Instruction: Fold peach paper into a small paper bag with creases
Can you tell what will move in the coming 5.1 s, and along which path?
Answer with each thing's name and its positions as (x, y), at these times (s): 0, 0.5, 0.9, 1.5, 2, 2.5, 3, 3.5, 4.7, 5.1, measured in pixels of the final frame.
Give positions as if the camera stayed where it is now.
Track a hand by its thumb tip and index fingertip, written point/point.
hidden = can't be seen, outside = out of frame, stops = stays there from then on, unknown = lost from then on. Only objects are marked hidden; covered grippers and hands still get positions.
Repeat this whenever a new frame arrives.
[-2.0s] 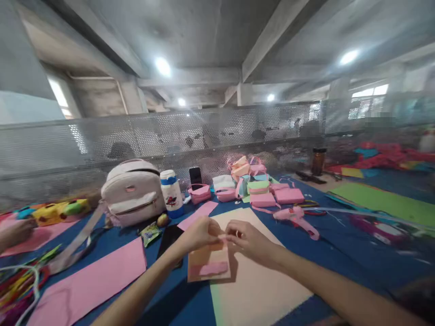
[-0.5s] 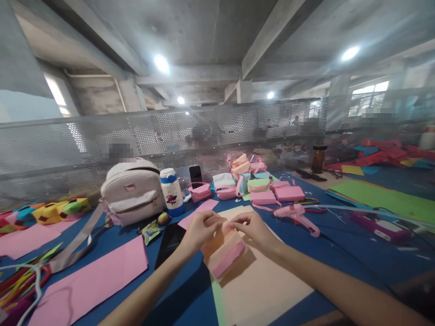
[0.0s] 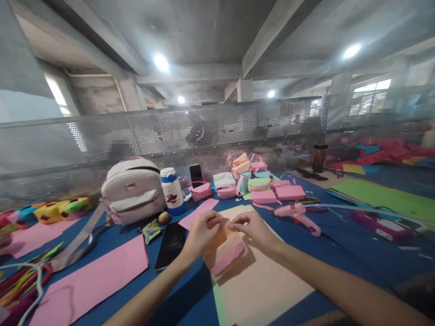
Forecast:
peach paper bag with pink strip: (223, 250) (225, 242) (224, 239) (223, 240) (221, 242) stops
left hand: (222, 224)/(226, 226) (220, 222)/(220, 223) (221, 214)/(219, 226) (216, 211)/(210, 229) (220, 218)/(218, 218) (231, 223)/(227, 223) (229, 223)/(226, 222) stops
right hand: (229, 227)/(230, 230) (231, 221)/(234, 224) (232, 220)/(237, 225) (230, 223)/(234, 223) (230, 225)/(232, 227) (226, 230)/(229, 230) (227, 227)/(229, 231) (228, 225)/(229, 230) (228, 226)/(231, 226) (230, 220)/(233, 225)

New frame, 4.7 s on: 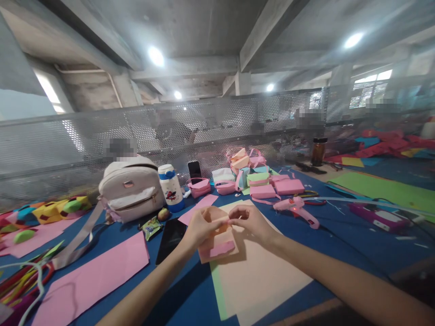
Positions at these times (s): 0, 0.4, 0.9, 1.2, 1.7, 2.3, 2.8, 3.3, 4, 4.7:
peach paper bag with pink strip: (217, 241) (218, 238) (220, 238) (220, 239) (222, 239) (223, 248) (223, 248) (225, 246) (223, 230) (229, 233)
pink hot glue gun: (295, 206) (295, 206) (295, 206) (295, 206) (295, 206) (295, 206) (295, 206) (295, 206) (288, 200) (265, 205)
left hand: (227, 219)/(224, 216) (228, 216)/(223, 216) (228, 215)/(224, 215) (226, 215)/(225, 214) (217, 205)/(217, 216) (224, 223)/(225, 217) (223, 225)/(223, 217) (223, 223)/(223, 219) (227, 212)/(234, 212) (234, 214)/(240, 212)
right hand: (226, 221)/(230, 221) (228, 216)/(231, 220) (229, 218)/(227, 221) (228, 218)/(229, 222) (229, 218)/(230, 221) (227, 223)/(229, 227) (228, 221)/(229, 225) (298, 229)/(300, 235) (289, 207)/(286, 211) (267, 215)/(262, 219)

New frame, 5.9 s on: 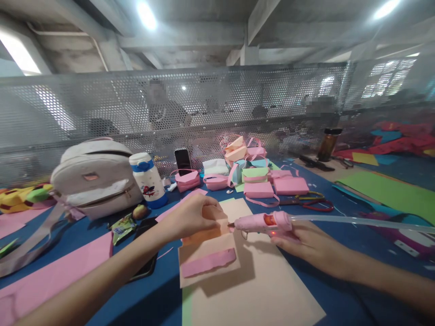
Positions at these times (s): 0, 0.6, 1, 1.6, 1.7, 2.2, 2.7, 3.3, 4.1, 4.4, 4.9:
peach paper bag with pink strip: (207, 254) (208, 254) (207, 253) (207, 252) (207, 251) (205, 250) (206, 250) (204, 251) (208, 259) (206, 265) (205, 265)
pink hot glue gun: (268, 224) (268, 224) (272, 223) (275, 223) (275, 224) (278, 220) (274, 215) (300, 205) (304, 217) stops
left hand: (216, 223)/(221, 218) (218, 223)/(221, 218) (217, 223)/(220, 218) (217, 222)/(220, 216) (217, 222)/(219, 215) (215, 221)/(218, 214) (216, 221)/(218, 215) (213, 224)/(217, 222) (212, 233)/(220, 229) (210, 239)/(221, 238) (208, 239)/(219, 241)
right hand: (270, 240)/(260, 241) (270, 239)/(258, 236) (273, 240)/(259, 232) (274, 241)/(254, 221) (274, 240)/(253, 223) (278, 234)/(271, 235) (274, 227)/(271, 231) (293, 215)/(306, 224) (322, 252)/(315, 233) (263, 249)/(255, 250) (230, 240)/(230, 242)

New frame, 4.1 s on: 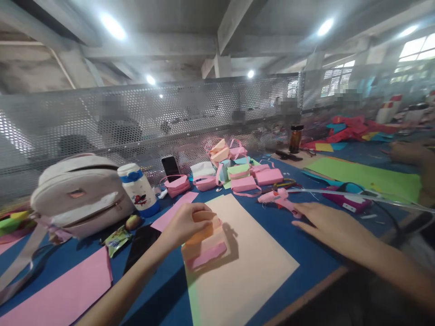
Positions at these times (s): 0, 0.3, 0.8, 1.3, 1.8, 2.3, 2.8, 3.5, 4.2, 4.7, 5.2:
peach paper bag with pink strip: (205, 244) (204, 249) (204, 250) (204, 252) (201, 252) (201, 253) (201, 253) (202, 253) (211, 253) (212, 253) (210, 248)
left hand: (207, 222)/(212, 219) (205, 227)/(215, 225) (203, 229)/(214, 229) (205, 230)/(214, 230) (208, 227)/(210, 229) (207, 228)/(212, 230) (207, 228)/(211, 230) (209, 227)/(213, 229) (211, 232)/(221, 231) (211, 233)/(220, 233) (207, 227)/(217, 227)
right hand: (293, 221)/(288, 209) (248, 225)/(243, 228) (222, 226)/(223, 228) (224, 230)/(221, 230) (221, 226)/(220, 228) (222, 228)/(219, 231) (223, 230)/(216, 234) (224, 234)/(215, 233) (221, 231)/(226, 232) (222, 231)/(226, 232) (223, 225)/(224, 228)

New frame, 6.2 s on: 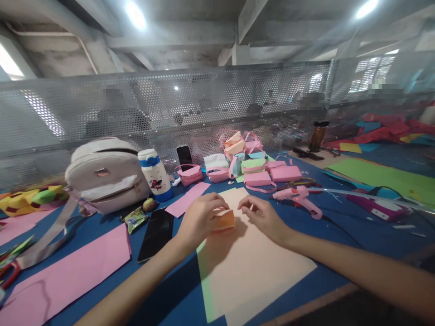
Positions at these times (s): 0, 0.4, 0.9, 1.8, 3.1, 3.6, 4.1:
peach paper bag with pink strip: (222, 222) (225, 217) (225, 217) (228, 216) (228, 215) (229, 214) (231, 212)
left hand: (220, 212)/(231, 213) (225, 206)/(234, 196) (227, 203)/(233, 209) (223, 201)/(223, 199) (229, 208)/(227, 209) (226, 202)/(230, 208) (224, 206)/(216, 182)
right hand: (241, 207)/(239, 211) (242, 204)/(238, 204) (231, 195)/(233, 201) (237, 199)/(233, 200) (234, 212)/(232, 212) (236, 203)/(233, 197) (240, 193)/(242, 194)

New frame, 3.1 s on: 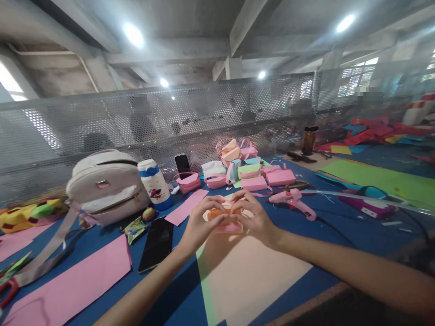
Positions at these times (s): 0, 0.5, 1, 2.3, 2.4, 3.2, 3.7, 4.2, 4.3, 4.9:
peach paper bag with pink strip: (226, 220) (227, 219) (229, 217) (217, 207) (215, 206) (217, 209) stops
left hand: (227, 214)/(225, 215) (224, 208)/(227, 213) (223, 212)/(213, 189) (214, 225)/(182, 194) (215, 224)/(183, 195) (216, 223)/(187, 197) (217, 224)/(190, 197) stops
right hand: (231, 216)/(230, 217) (233, 208)/(230, 203) (237, 198)/(239, 199) (236, 204)/(241, 205) (236, 208)/(236, 211) (236, 211)/(233, 217) stops

